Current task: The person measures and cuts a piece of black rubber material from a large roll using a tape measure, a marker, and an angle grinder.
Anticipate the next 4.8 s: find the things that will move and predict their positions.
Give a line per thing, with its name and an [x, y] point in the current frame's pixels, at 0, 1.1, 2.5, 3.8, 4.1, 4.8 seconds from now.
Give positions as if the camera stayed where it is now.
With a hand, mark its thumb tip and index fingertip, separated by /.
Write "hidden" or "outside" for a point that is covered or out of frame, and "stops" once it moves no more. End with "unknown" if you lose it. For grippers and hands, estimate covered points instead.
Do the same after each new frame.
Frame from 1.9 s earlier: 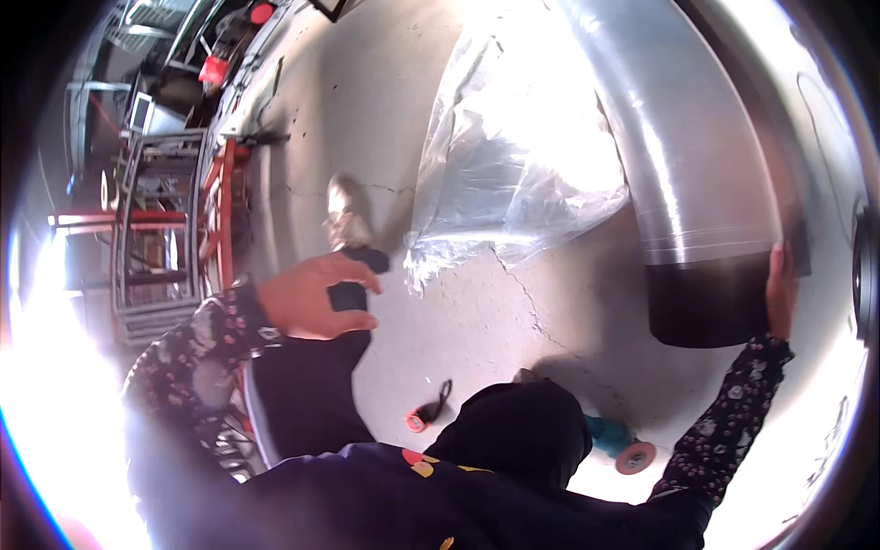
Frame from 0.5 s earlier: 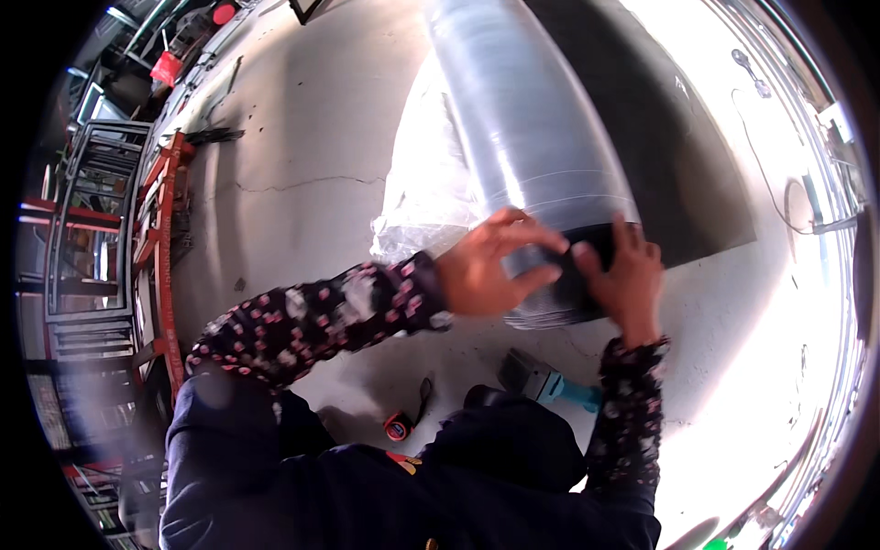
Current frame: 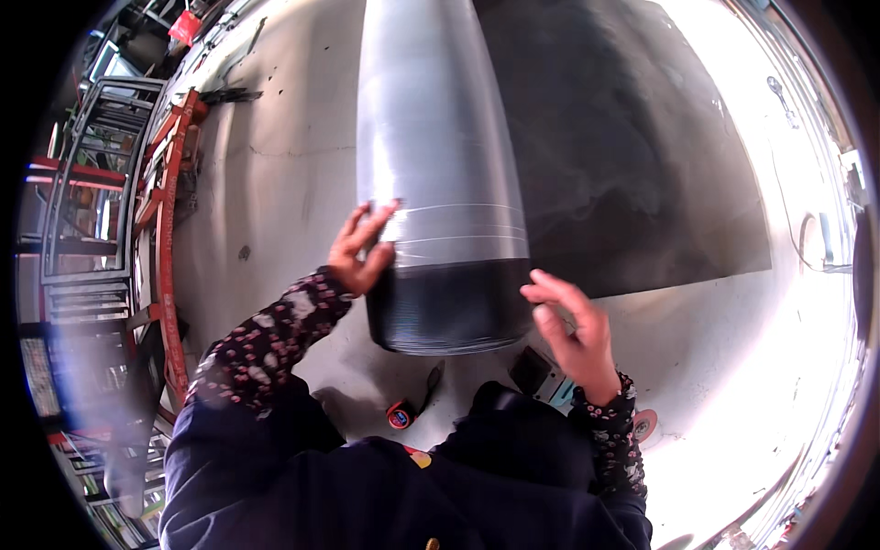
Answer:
large roll of black mesh: [437, 165] [235, 214] [193, 240] [155, 255] stops
orange and black tape measure: [400, 415] [400, 415] [400, 415] [496, 315] [333, 168] [670, 288]
teal cordless angle grinder: [561, 392] [561, 392] [561, 392] [586, 324] [533, 397] [657, 387]
left hand: [384, 240]/[392, 204] [223, 252]/[202, 239] [187, 295]/[164, 302] [581, 279]/[579, 286] [458, 132]/[482, 136] [623, 264]/[630, 263]
right hand: [540, 308]/[541, 274] [610, 345]/[611, 331] [584, 385]/[607, 361] [556, 356]/[558, 309] [549, 416]/[558, 364] [652, 387]/[648, 375]

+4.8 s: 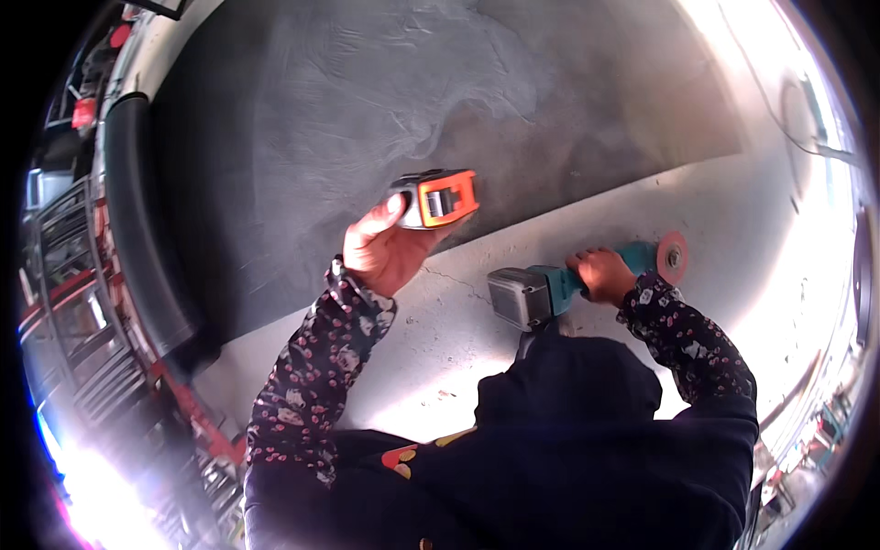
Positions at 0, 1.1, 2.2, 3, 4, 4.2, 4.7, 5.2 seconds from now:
orange and black tape measure: [435, 199] [582, 275] [631, 175] [608, 187] [449, 258] [446, 261] [437, 261] [434, 262]
teal cordless angle grinder: [584, 278] [676, 272] [650, 302] [703, 187] [743, 192] stops
left hand: [391, 188]/[437, 171] [629, 250]/[604, 231] [662, 159]/[646, 171] [624, 171]/[618, 170] [485, 225]/[453, 241] [479, 224]/[448, 235] [470, 229]/[441, 235] [472, 225]/[443, 236]
right hand: [582, 278]/[572, 265] [622, 253]/[619, 246] [654, 321]/[662, 308] [696, 210]/[703, 209] [560, 197]/[563, 193] [568, 206]/[571, 203] [576, 188]/[582, 183] [564, 192]/[572, 187]

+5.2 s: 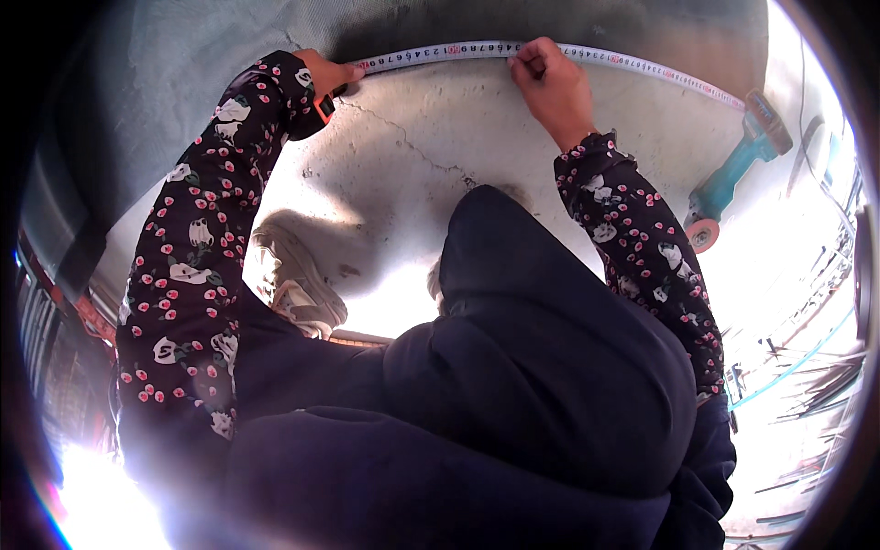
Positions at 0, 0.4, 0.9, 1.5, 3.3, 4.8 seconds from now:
orange and black tape measure: [315, 114] [316, 114] [313, 114] [311, 111] [777, 99] [777, 99]
teal cordless angle grinder: [733, 170] [733, 170] [733, 170] [733, 170] [764, 146] [643, 203]
left hand: [370, 73]/[331, 83] [371, 72]/[329, 88] [369, 69]/[325, 87] [365, 71]/[339, 79] [478, 58]/outside [457, 55]/outside
right hand: [511, 59]/[524, 56] [510, 57]/[521, 54] [504, 55]/[515, 52] [506, 54]/[515, 51] [713, 130]/[746, 148] [636, 188]/[658, 181]

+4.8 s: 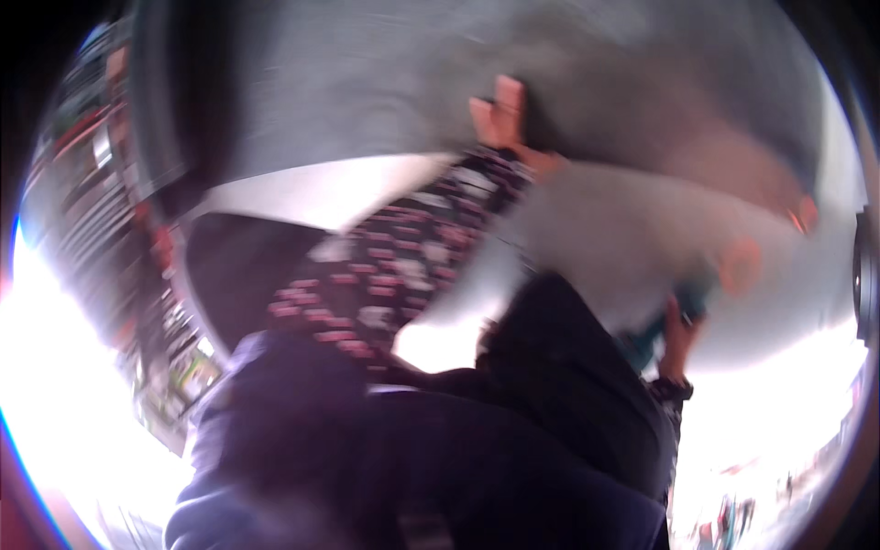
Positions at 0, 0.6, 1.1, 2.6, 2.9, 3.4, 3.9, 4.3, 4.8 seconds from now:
black mesh sheet: [467, 76] [467, 76] [467, 76] [467, 76] [467, 76] [467, 76] [530, 130] [538, 130] [531, 131]
teal cordless angle grinder: [677, 313] [711, 312] [732, 266] [608, 267] [606, 268] [616, 273] [637, 298] [639, 291] [627, 285]
left hand: [555, 157]/[512, 86] [530, 153]/[491, 77] [561, 162]/[513, 78] [570, 170]/[551, 99] [570, 167]/[553, 97] [550, 173]/[527, 184] [519, 145]/[526, 159] [563, 156]/[557, 158] [562, 159]/[556, 164]
right hand: [675, 301]/[698, 298] [688, 342]/[678, 292] [735, 282]/[706, 261] [674, 262]/[625, 295] [666, 255]/[621, 287] [675, 265]/[630, 299] [690, 298]/[635, 325] [680, 287]/[625, 313] [670, 279]/[616, 312]

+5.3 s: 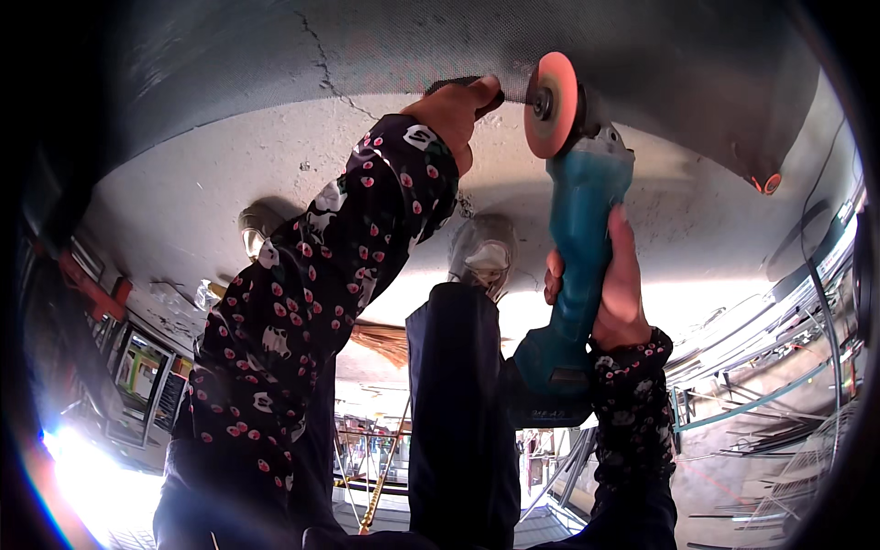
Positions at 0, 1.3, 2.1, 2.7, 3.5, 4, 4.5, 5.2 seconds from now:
black mesh sheet: [440, 44] outside [457, 24] [439, 8] outside hidden outside outside
teal cordless angle grinder: [577, 241] [736, 331] [622, 223] [622, 214] [666, 61] hidden hidden [730, 39]
left hand: [482, 89]/[475, 84] [485, 117]/[472, 118] [478, 101]/[479, 115] [491, 107]/[491, 119] [459, 99]/[457, 128] [364, 83]/[364, 78] [457, 46]/[428, 38] [504, 26]/[490, 36]
right hand: [622, 201]/[561, 240] [817, 211]/[724, 259] [643, 134]/[595, 190] [642, 111]/[596, 172] outside unknown

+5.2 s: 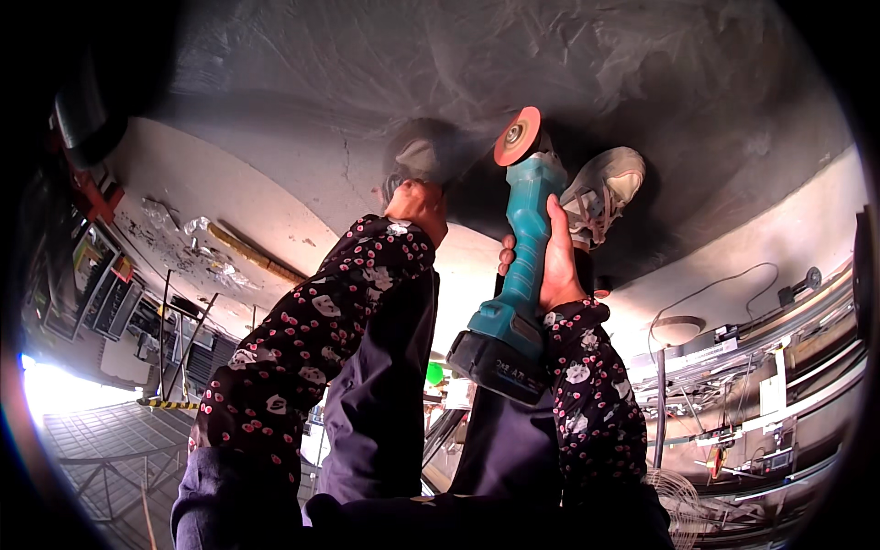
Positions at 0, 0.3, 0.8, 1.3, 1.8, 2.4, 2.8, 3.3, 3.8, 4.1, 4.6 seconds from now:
black mesh sheet: [461, 89] [463, 86] [468, 68] [509, 17] outside outside outside outside hidden hidden hidden
teal cordless angle grinder: [524, 250] [532, 245] [573, 200] [668, 134] [769, 303] [704, 151] [689, 168] [710, 143] [755, 81] [766, 62] [773, 32]
left hand: [442, 196]/[436, 193] [440, 197]/[433, 196] [408, 232]/[404, 229] [340, 266]/[331, 275] [331, 197]/[308, 187] [536, 83]/[518, 68] [547, 74]/[534, 75] [543, 65]/[531, 65] [554, 57]/[550, 49] [546, 70]/[549, 56] [521, 66]/[532, 55]
right hand: [559, 193]/[516, 215] [569, 181]/[526, 203] [623, 131]/[569, 154] [714, 75]/[659, 80] [823, 205]/[768, 219] [730, 90]/[686, 100] [711, 101]/[670, 117] [737, 75]/[688, 91] [773, 36]/[744, 45] unknown

